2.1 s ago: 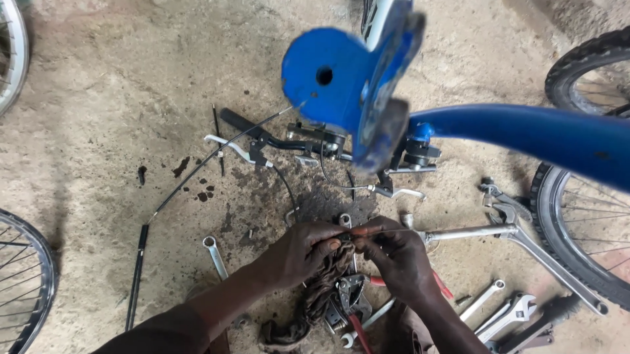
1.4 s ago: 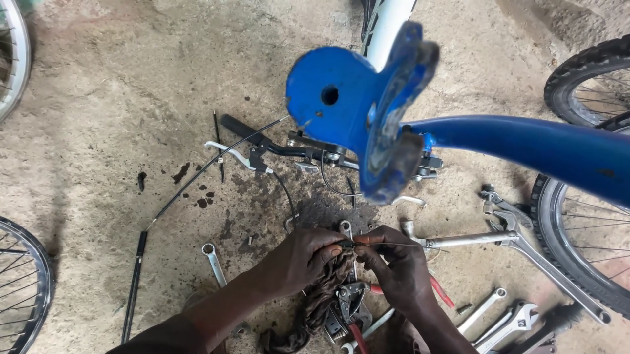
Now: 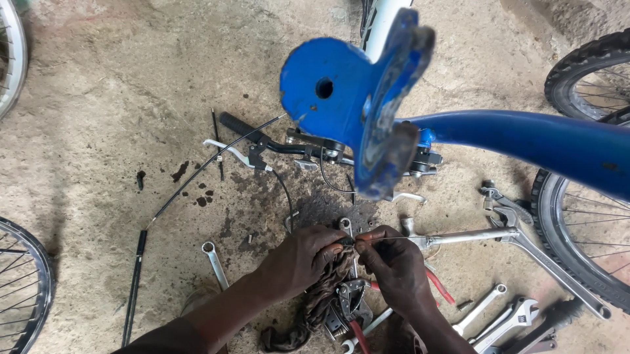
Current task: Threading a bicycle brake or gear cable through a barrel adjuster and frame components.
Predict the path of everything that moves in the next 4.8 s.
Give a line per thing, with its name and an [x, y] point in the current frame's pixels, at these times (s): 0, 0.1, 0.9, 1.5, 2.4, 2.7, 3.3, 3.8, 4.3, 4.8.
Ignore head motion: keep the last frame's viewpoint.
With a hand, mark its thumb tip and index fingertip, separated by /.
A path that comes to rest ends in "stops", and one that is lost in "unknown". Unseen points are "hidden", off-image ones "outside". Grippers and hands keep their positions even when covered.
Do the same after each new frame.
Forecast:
left hand: [323, 253]/[343, 230] [319, 255]/[343, 230] [333, 249]/[348, 235] [334, 250]/[346, 237] [323, 258]/[352, 238] [320, 260]/[345, 237] [324, 265]/[345, 243] [323, 259]/[346, 239] [329, 258]/[353, 243] [337, 254]/[354, 244]
right hand: [357, 247]/[355, 247] [359, 246]/[355, 248] [365, 248]/[361, 245] [358, 255]/[361, 254] [364, 247]/[367, 260] [359, 253]/[363, 260] [365, 247]/[364, 280] [359, 247]/[371, 286] [366, 245]/[370, 282] [365, 254]/[372, 273]

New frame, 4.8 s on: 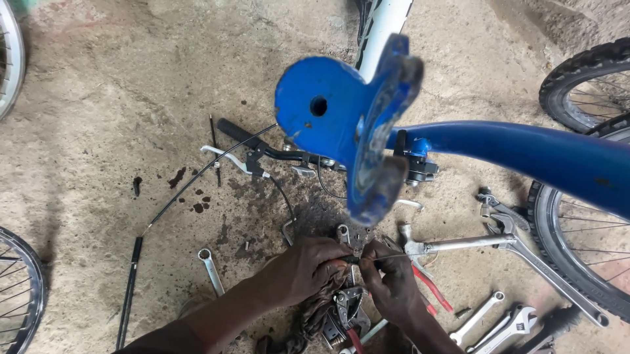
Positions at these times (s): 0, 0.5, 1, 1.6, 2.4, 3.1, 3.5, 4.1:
brake cable with black housing: [296, 231] [296, 212] [297, 201] [298, 192] [308, 212] [299, 225] stops
black barrel adjuster: [349, 259] hidden hidden hidden hidden [363, 238] [361, 239] [369, 239]
left hand: [334, 262]/[351, 251] [352, 228]/[355, 233] [343, 202]/[357, 200] [346, 203]/[346, 190] [357, 227]/[352, 240] [339, 249]/[361, 230] [336, 246]/[359, 232] [332, 255]/[342, 243]
right hand: [362, 262]/[369, 281] [373, 223]/[371, 240] [382, 182]/[373, 201] [381, 196]/[380, 194] [373, 217]/[376, 216] [378, 234]/[372, 249] [372, 230]/[386, 266] [389, 231]/[387, 257]

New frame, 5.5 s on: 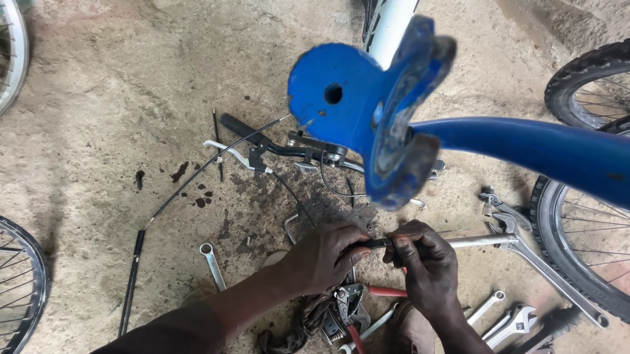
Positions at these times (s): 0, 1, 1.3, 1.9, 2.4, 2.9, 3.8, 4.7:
brake cable with black housing: [312, 222] [318, 224] [317, 222] [329, 204] [316, 211] [318, 219] [358, 225] [364, 219]
black barrel adjuster: [374, 243] [358, 259] [355, 254] [365, 246] [338, 253] hidden hidden hidden
short black cable housing piece: [350, 192] [350, 192] [350, 192] [350, 192] [318, 226] [278, 267] [291, 238] [337, 242]
left hand: [366, 251]/[368, 242] [298, 239]/[300, 231] [219, 217]/[222, 216] [325, 231]/[340, 215] [319, 216]/[330, 211] [273, 269]/[275, 266] [274, 227]/[282, 222] [313, 245]/[329, 236]
right hand: [398, 239]/[389, 240] [382, 261]/[387, 255] [376, 261]/[373, 254] [386, 257]/[383, 253] [349, 274]/[349, 268] [351, 259]/[347, 257] [341, 270]/[331, 267] [362, 258]/[350, 254]

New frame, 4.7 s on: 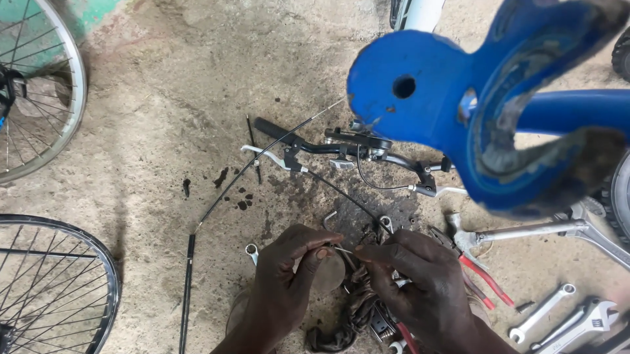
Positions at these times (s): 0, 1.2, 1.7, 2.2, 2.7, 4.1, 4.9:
brake cable with black housing: [372, 216] [370, 225] [371, 227] [371, 227] [365, 226] [370, 222] [353, 209]
short black cable housing piece: [328, 245] hidden [325, 246] [305, 240] [330, 251] [329, 231] [363, 230]
left hand: [321, 246]/[338, 235] [326, 265]/[343, 242] [325, 257]/[329, 238] [311, 239]/[324, 240] [334, 254]/[348, 244] [327, 236]/[335, 232] [363, 245]/[373, 236]
right hand: [373, 257]/[359, 253] [358, 267]/[346, 255] [353, 267]/[350, 263] [362, 280]/[360, 254] [353, 269]/[352, 267] [369, 252]/[363, 248] [364, 222]/[362, 224]

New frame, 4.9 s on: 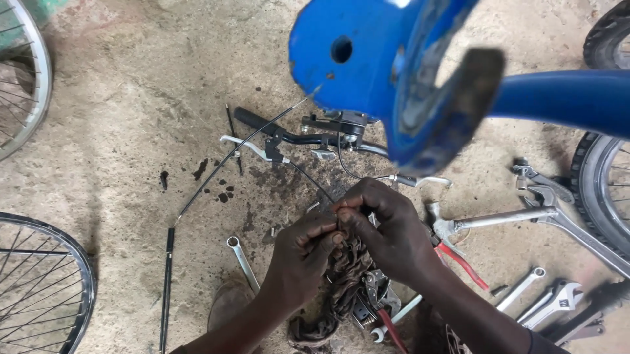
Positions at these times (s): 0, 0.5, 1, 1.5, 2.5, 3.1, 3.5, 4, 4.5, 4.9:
brake cable with black housing: [330, 200] [343, 202] [310, 211] [312, 213] [311, 209] [314, 213] [340, 222] [336, 224] [352, 229] [356, 211]
black barrel adjuster: hidden hidden [363, 228] [356, 229] hidden [379, 221] [382, 217] [381, 210] [382, 221] [385, 207]
short black cable housing piece: [332, 219] [353, 218] [386, 217] [382, 220] [390, 218] [418, 206] [420, 208] [416, 200] [414, 204] [403, 194]
left hand: [340, 235]/[350, 226] [363, 252]/[358, 231] [345, 236]/[361, 214] [348, 235]/[359, 213] [371, 228]/[376, 243] [343, 238]/[344, 233] [332, 227]/[338, 226] [330, 227]/[335, 225] [346, 235]/[344, 218] [343, 209]/[347, 208]
right hand: [340, 212]/[339, 214] [361, 201]/[353, 208] [412, 202]/[401, 206] [412, 207]/[402, 211] [427, 203]/[417, 206] [459, 193]/[449, 191] [457, 194]/[444, 200] [443, 196]/[435, 194] [436, 194]/[431, 197] [407, 191]/[401, 190]

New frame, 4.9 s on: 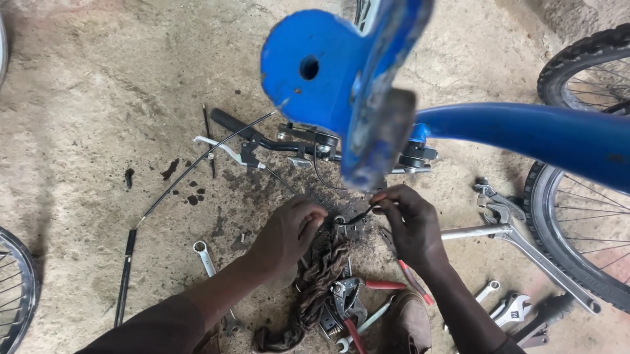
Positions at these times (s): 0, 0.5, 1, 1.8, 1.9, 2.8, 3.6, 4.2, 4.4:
brake cable with black housing: [330, 220] [332, 213] [333, 217] [350, 207] [355, 207] [355, 200] [359, 196] [357, 188] [356, 185]
short black cable housing piece: [376, 206] [350, 205] [324, 205] hidden hidden hidden [355, 195] [352, 184] [350, 180]
left hand: [318, 217]/[322, 217] [333, 196]/[331, 199] [318, 196]/[318, 208] [350, 174]/[353, 191] [356, 172]/[359, 191] [343, 177]/[344, 179] [357, 205]/[356, 202] [347, 181]/[341, 179] [344, 175]/[340, 175]
right hand: [380, 202]/[374, 201] [338, 209]/[341, 205] [349, 215]/[342, 219] [362, 203]/[360, 194] [366, 201]/[366, 192] [381, 181]/[381, 182] [370, 193]/[369, 188] [360, 204]/[372, 183] [358, 211]/[365, 192]

